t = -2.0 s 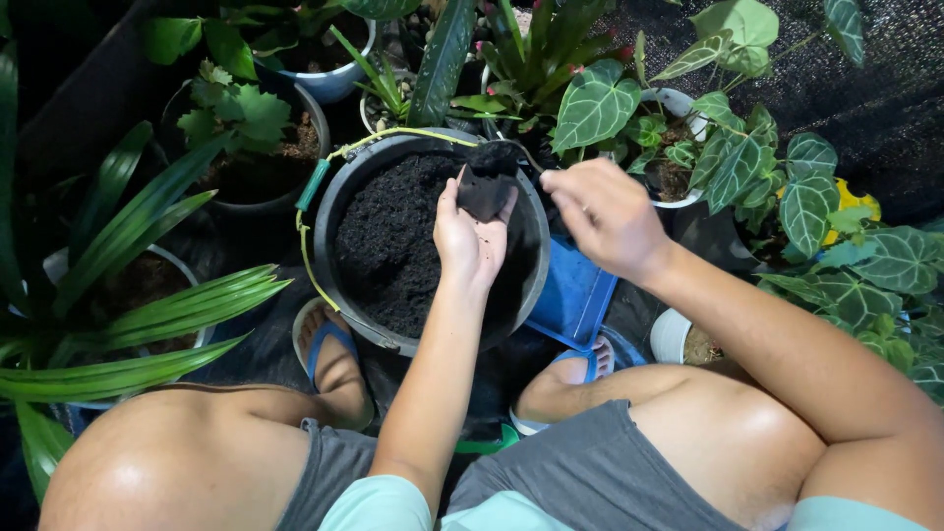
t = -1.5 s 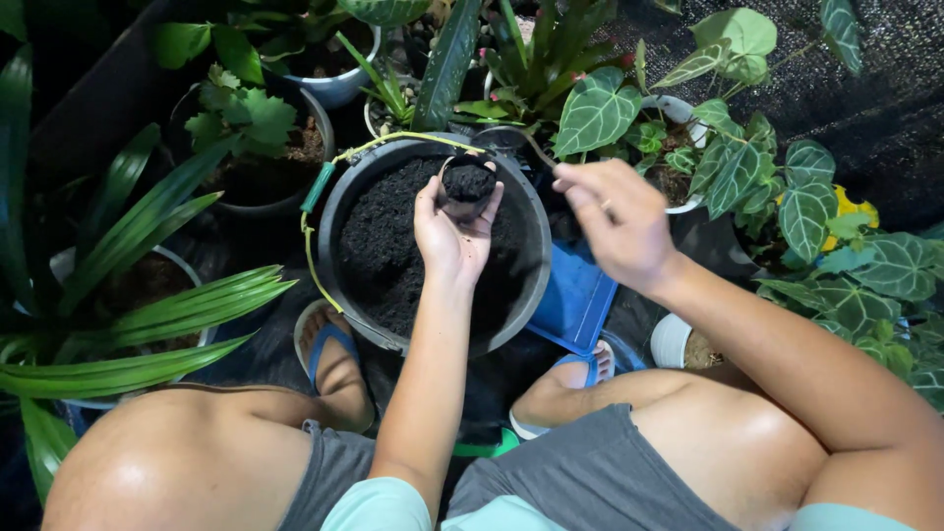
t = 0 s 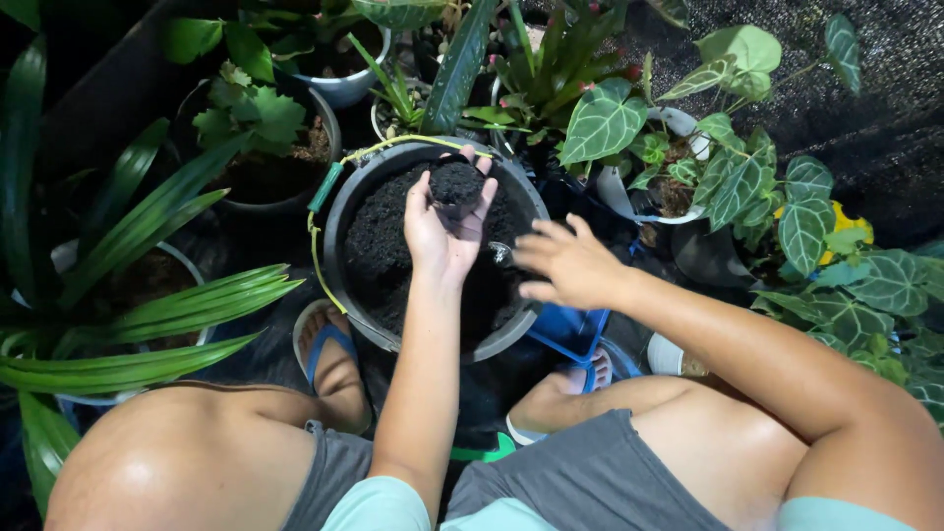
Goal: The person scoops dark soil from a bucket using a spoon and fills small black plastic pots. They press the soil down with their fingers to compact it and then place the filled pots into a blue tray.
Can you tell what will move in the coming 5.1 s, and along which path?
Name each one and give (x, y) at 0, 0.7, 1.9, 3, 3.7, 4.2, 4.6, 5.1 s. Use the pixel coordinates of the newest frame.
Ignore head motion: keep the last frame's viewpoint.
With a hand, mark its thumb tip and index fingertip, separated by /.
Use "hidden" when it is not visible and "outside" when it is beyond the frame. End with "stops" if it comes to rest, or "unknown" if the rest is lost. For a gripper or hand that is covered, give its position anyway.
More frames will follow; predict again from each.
small soil-filled black plastic pot: (454, 189) (525, 195) (595, 197) (535, 199) (556, 205) (618, 190) (524, 200) (574, 180)
left hand: (423, 171)/(444, 154) (490, 182)/(510, 163) (488, 174)/(540, 180) (480, 181)/(515, 162) (509, 175)/(548, 201) (488, 180)/(537, 177) (487, 182)/(520, 177) (474, 183)/(521, 163)
right hand: (527, 290)/(518, 258) (547, 225)/(542, 172) (557, 230)/(592, 154) (544, 252)/(574, 133) (547, 252)/(572, 140) (574, 239)/(705, 110) (530, 252)/(566, 146) (552, 222)/(627, 116)

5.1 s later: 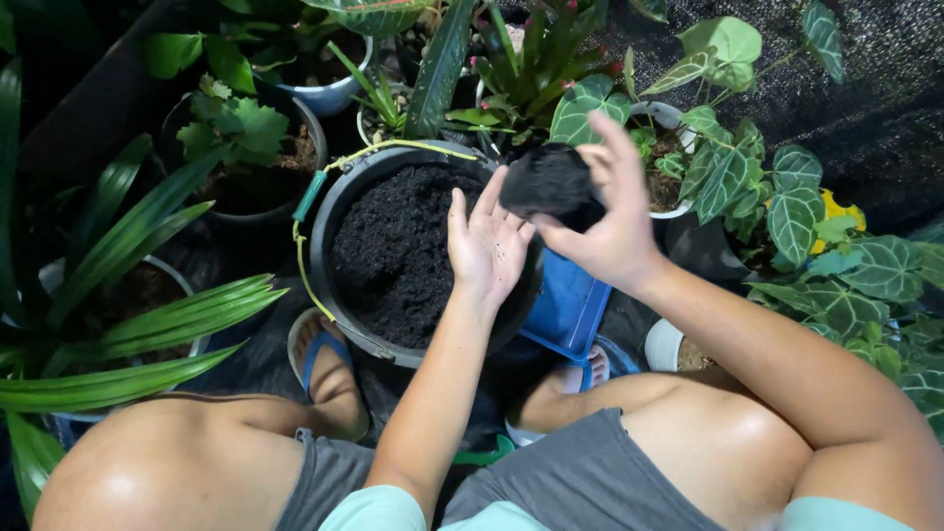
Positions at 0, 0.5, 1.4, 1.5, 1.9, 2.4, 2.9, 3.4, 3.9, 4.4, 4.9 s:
small soil-filled black plastic pot: (549, 183) (507, 207) (502, 209) (503, 211) (496, 208) (504, 206) (605, 175) (519, 199) (574, 194) (504, 215) (521, 218)
left hand: (455, 190)/(502, 168) (466, 188)/(494, 165) (461, 190)/(488, 171) (468, 193)/(494, 173) (459, 191)/(483, 168) (467, 187)/(496, 164) (469, 188)/(515, 166) (477, 182)/(516, 180) (471, 185)/(533, 188) (469, 185)/(499, 180) (485, 189)/(507, 178)
right hand: (530, 225)/(596, 117) (518, 255)/(550, 149) (516, 249)/(515, 174) (509, 251)/(505, 185) (512, 239)/(514, 189) (514, 244)/(532, 154) (577, 210)/(688, 102) (554, 243)/(564, 134) (549, 232)/(616, 115) (565, 212)/(565, 206) (557, 215)/(552, 217)

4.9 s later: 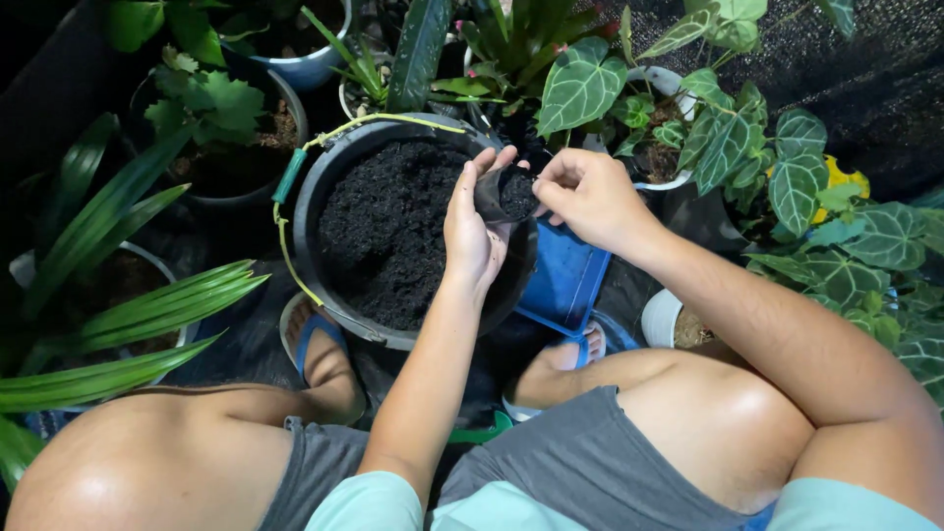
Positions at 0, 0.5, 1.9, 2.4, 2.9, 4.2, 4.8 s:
small soil-filled black plastic pot: (506, 195) (577, 156) (570, 218) stops
left hand: (468, 164)/(490, 151) (490, 193)/(449, 129) (493, 155)/(477, 125) (422, 146)/(450, 115) (411, 169)/(460, 134) (463, 130)/(412, 98) (466, 129)/(429, 96)
right hand: (543, 191)/(538, 193) (619, 147)/(616, 149) (564, 236)/(561, 241) (641, 254)/(620, 203) (442, 318)/(396, 268) (678, 186)/(672, 163) (667, 168)/(671, 159)

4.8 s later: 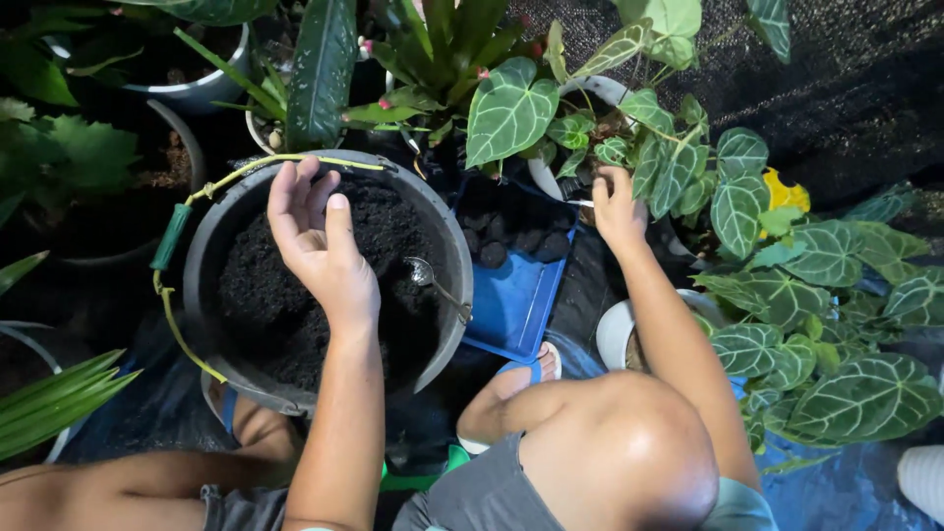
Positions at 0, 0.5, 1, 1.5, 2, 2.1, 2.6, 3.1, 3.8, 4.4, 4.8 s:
empty black plastic pot bag: hidden hidden hidden hidden (507, 255) (490, 244) (469, 241) (470, 243) (456, 238) (446, 245) (451, 249)
left hand: (340, 192)/(286, 160) (345, 197)/(298, 167) (350, 200)/(319, 170) (374, 204)/(352, 179) (516, 293)/(493, 246) (501, 286)/(480, 252) (465, 266)/(461, 258) (456, 266)/(459, 261) (445, 262)/(449, 250) (433, 276)/(436, 274) (412, 249)/(401, 241)
right hand: (598, 184)/(602, 173) (598, 193)/(606, 188) (623, 173)/(624, 188) (587, 216)/(608, 210) (501, 252)/(527, 207) (494, 251)/(519, 207) (472, 269)/(483, 205) (477, 262)/(486, 194) (464, 258)/(472, 197) (495, 244)/(484, 220) (502, 248)/(486, 252)

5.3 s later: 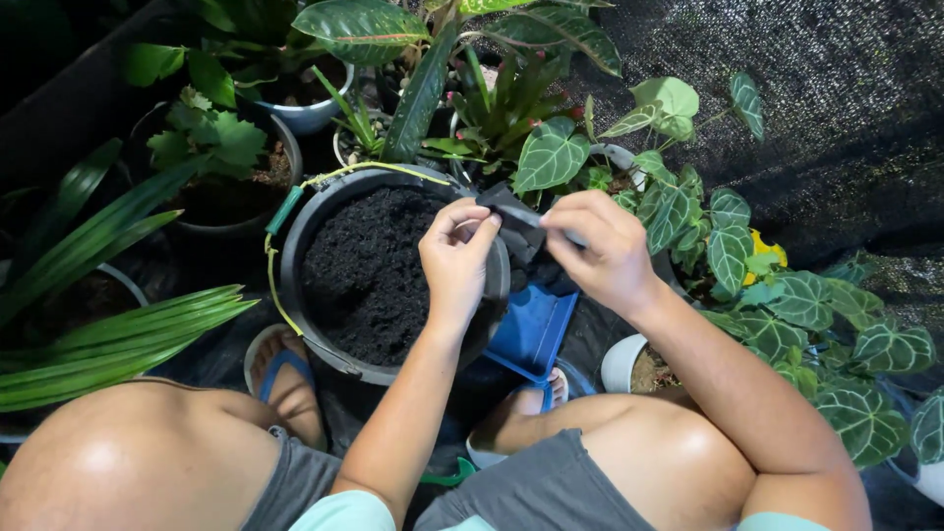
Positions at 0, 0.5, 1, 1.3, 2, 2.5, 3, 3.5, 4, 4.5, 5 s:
empty black plastic pot bag: (512, 220) (533, 219) (538, 213) stops
left hand: (499, 215)/(489, 213) (506, 224)/(499, 196) (514, 222)/(503, 194) (489, 218)/(495, 202) (506, 224)/(509, 204) (496, 214)/(475, 197) (502, 224)/(490, 206) (508, 219)/(506, 214) (495, 225)/(505, 208) stops
right hand: (552, 224)/(548, 224) (571, 198)/(567, 193) (519, 233)/(525, 211) (537, 214)/(526, 207) (541, 207)/(525, 195) (519, 246)/(523, 202) (530, 221)/(525, 204) (515, 251)/(517, 203) (531, 233)/(523, 207) (527, 235)/(513, 215) (532, 230)/(517, 201)

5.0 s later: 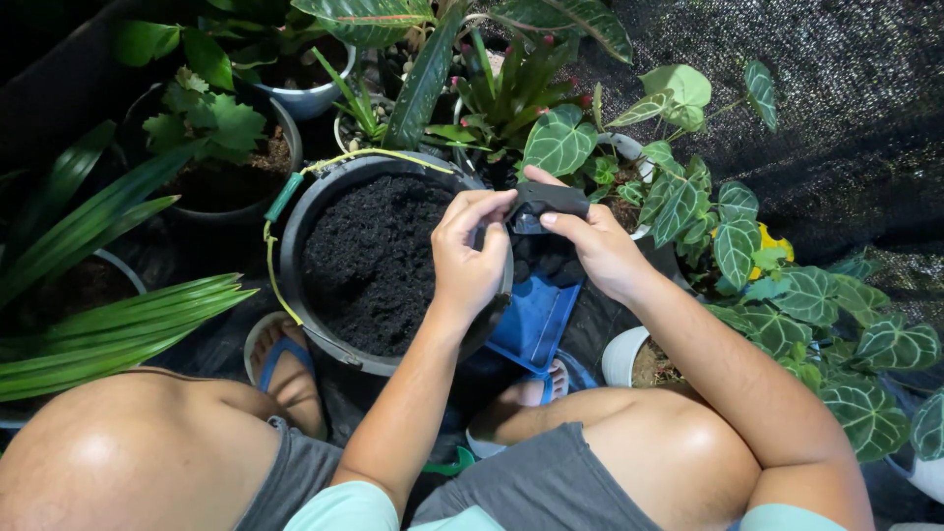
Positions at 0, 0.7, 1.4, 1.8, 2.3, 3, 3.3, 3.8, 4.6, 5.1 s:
left hand: (500, 219)/(517, 193) (509, 217)/(522, 190) (511, 218)/(521, 195) (513, 208)/(511, 203) (506, 212)/(516, 194) (523, 214)/(513, 188) (514, 212)/(505, 193) (498, 206)/(507, 186) (507, 209)/(514, 189) (510, 210)/(519, 188)
right hand: (542, 223)/(527, 193) (551, 215)/(525, 182) (535, 230)/(527, 195) (529, 238)/(518, 211) (536, 225)/(528, 191) (549, 206)/(533, 191) (543, 206)/(530, 187) (556, 191)/(528, 197) (552, 191)/(519, 193) (550, 194)/(526, 179)

